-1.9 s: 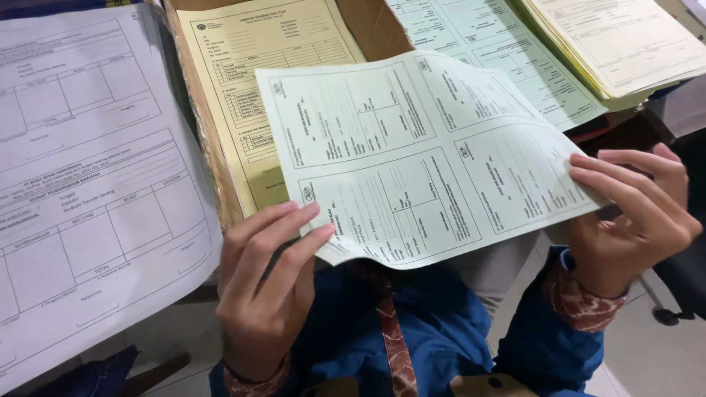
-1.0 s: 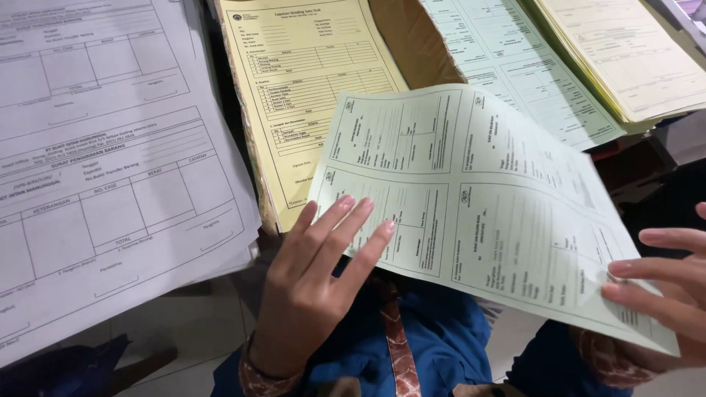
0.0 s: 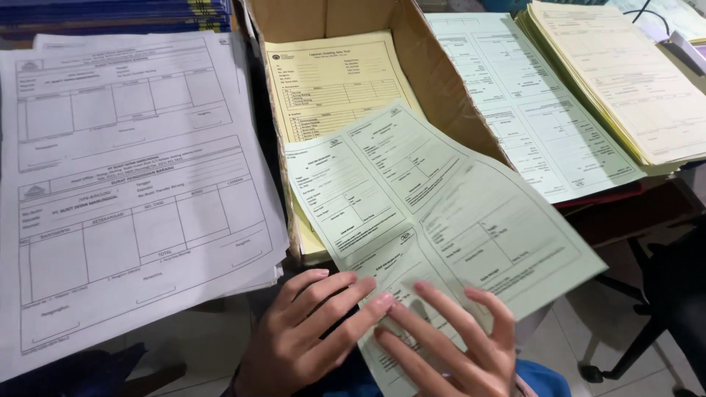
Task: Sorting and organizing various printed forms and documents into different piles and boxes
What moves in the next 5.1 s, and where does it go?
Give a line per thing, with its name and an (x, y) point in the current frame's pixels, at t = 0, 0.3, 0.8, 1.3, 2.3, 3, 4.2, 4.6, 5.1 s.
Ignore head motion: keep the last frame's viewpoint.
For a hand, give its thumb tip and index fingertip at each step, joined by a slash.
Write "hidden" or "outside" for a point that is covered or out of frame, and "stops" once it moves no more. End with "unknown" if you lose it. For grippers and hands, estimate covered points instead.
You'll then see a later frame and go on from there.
green four-panel form: (425, 232) (382, 226) (357, 193) (307, 141) hidden (361, 14) hidden hidden hidden
white two-part goods transfer form: (135, 176) (135, 176) (135, 176) (135, 176) (335, 151) (344, 159) (343, 135) stops
yellow two-part goods transfer form: (623, 77) (623, 77) (623, 77) (623, 77) (623, 77) (623, 77) (623, 77) (672, 74) (647, 124)
left hand: (368, 330)/(387, 299) (355, 305)/(357, 292) (336, 386)/(322, 359) outside/(30, 379) outside (381, 341)/(392, 288) (500, 249)/(512, 245) (546, 244)/(559, 241) (602, 249)/(613, 249)
right hand: (401, 391)/(379, 327) (465, 329)/(426, 295) (409, 312)/(398, 265) (361, 271)/(354, 223) outside (509, 319)/(520, 308) outside outside outside

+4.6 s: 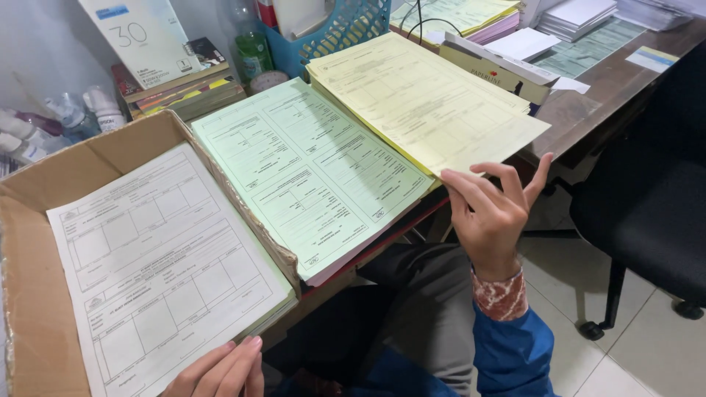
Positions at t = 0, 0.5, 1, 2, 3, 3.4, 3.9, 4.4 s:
yellow two-part goods transfer form: (425, 97) (397, 157) (316, 249) (137, 283) (69, 276) stops
green four-panel form: (309, 165) (309, 165) (309, 165) (309, 165) (338, 217) (339, 191) (337, 182) (314, 247)
green form with dense tables: hidden hidden hidden hidden hidden hidden (271, 131) (353, 164)
left hand: (255, 347)/(255, 345) (237, 364)/(237, 363) outside outside outside outside outside/(236, 377) outside
right hand: (442, 177)/(439, 180) (394, 280)/(386, 279) outside outside (313, 376)/outside (309, 348)/(291, 358) (320, 312)/(306, 312) (350, 392)/outside

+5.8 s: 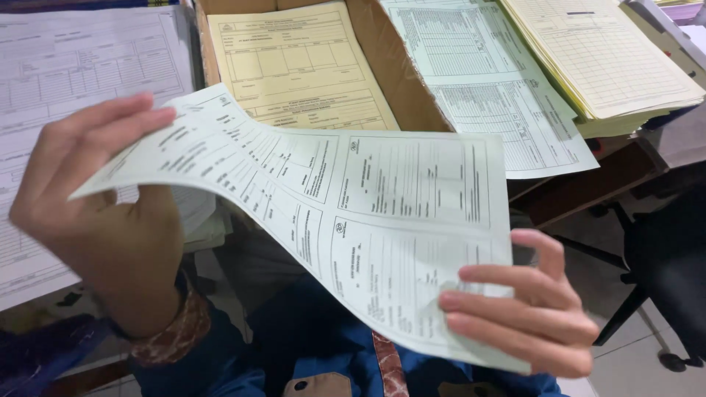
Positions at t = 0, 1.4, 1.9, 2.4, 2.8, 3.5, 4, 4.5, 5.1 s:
green four-panel form: (325, 210) (283, 168) (271, 151) (276, 143) (260, 102) (261, 118) (261, 118) (261, 118) hidden
green form with dense tables: (491, 83) (491, 83) (491, 83) (491, 83) (491, 83) (459, 83) (465, 80) (478, 54) (478, 54)
white table form with round logos: (83, 77) (83, 77) (83, 77) (83, 77) (23, 159) (17, 191) (151, 160) (304, 127) (307, 95)
left hand: (160, 117)/(161, 109) (168, 273)/(88, 224) (123, 263)/(94, 235) (104, 261)/(98, 236) (77, 268)/(92, 248) outside/(12, 297) (173, 252)/(184, 259) (368, 223)/(375, 216) (365, 172)/(366, 154)
right hand: (458, 326)/(449, 318) (318, 282)/(293, 166) (318, 223)/(308, 190) (372, 211)/(323, 197) (313, 197)/(294, 144) (496, 149)/(467, 138) (485, 156)/(457, 147) (466, 161)/(454, 147) (467, 158)/(467, 135)

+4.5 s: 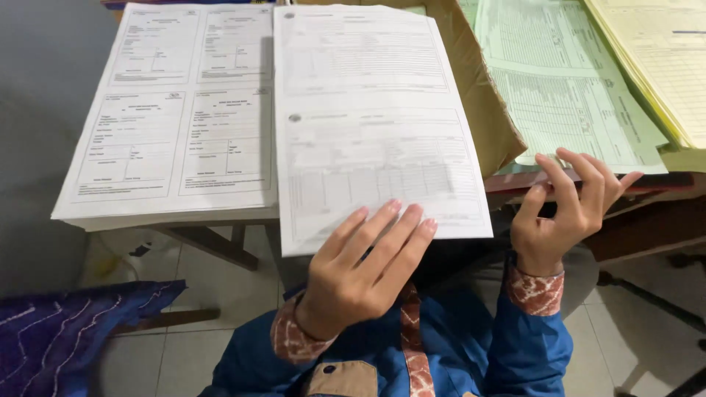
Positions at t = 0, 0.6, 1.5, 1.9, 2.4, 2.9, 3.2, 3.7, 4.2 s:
white table form with round logos: (373, 119) (382, 86) (335, 89) stops
yellow grid form with black bar: (662, 55) (662, 55) outside hidden (581, 74) (397, 84) (410, 99) (400, 57) (397, 52)
left hand: (420, 228)/(429, 223) (427, 174)/(431, 156) (427, 179)/(421, 148) (428, 172)/(421, 145) (481, 224)/(493, 219) (366, 204)/(392, 192) (362, 217)/(371, 215) (378, 191)/(392, 179) (352, 172)/(380, 160)
right hand: (544, 178)/(532, 160) (545, 175)/(551, 150) outside outside (490, 248)/(488, 241) (450, 213)/(450, 206) (453, 208)/(447, 207) (427, 181)/(434, 157) (479, 82)/(472, 68)

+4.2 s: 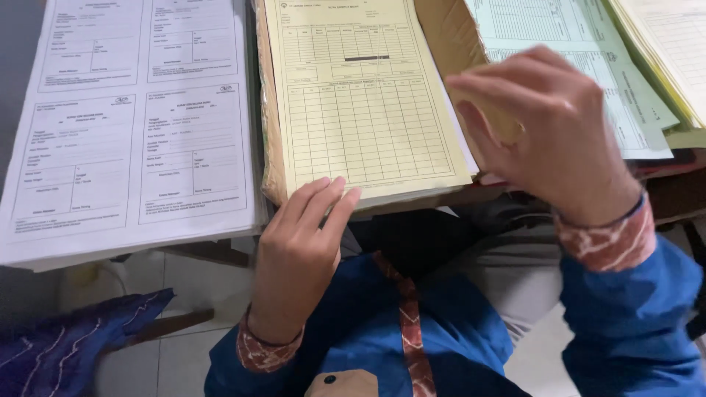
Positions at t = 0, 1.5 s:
white table form with round logos: (468, 154) outside
right hand: (459, 99)/(450, 85) (373, 6)/outside

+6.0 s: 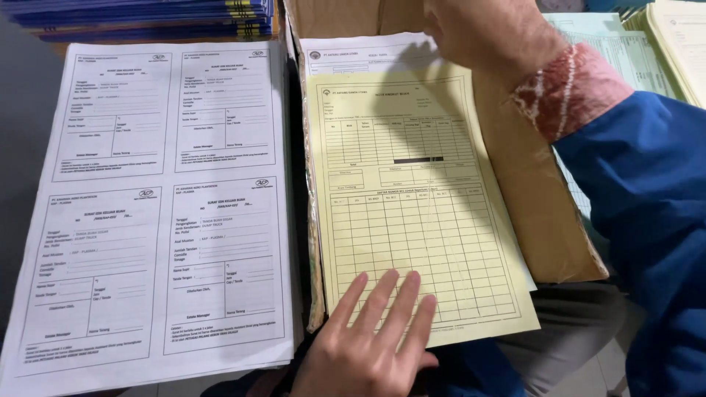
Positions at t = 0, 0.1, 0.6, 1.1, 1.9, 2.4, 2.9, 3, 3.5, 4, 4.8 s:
yellow grid form with black bar: (408, 198) (409, 201) (404, 185) (406, 183) (408, 175) (418, 165) (410, 207) stops
left hand: (439, 351)/(428, 305) (448, 343)/(431, 301) (439, 319)/(422, 286) (425, 314)/(423, 276) (412, 287)/(418, 283) (445, 306)/(422, 283) (356, 291)/(400, 244) (347, 292)/(382, 233) (307, 296)/(341, 208) (376, 277)/(322, 183) (308, 276)/(331, 256)
right hand: (428, 37)/(434, 44) (418, 61)/(414, 60) (404, 97)/(416, 89) (439, 31)/(430, 41) (425, 87)/(440, 92) (423, 70)/(440, 76) unknown

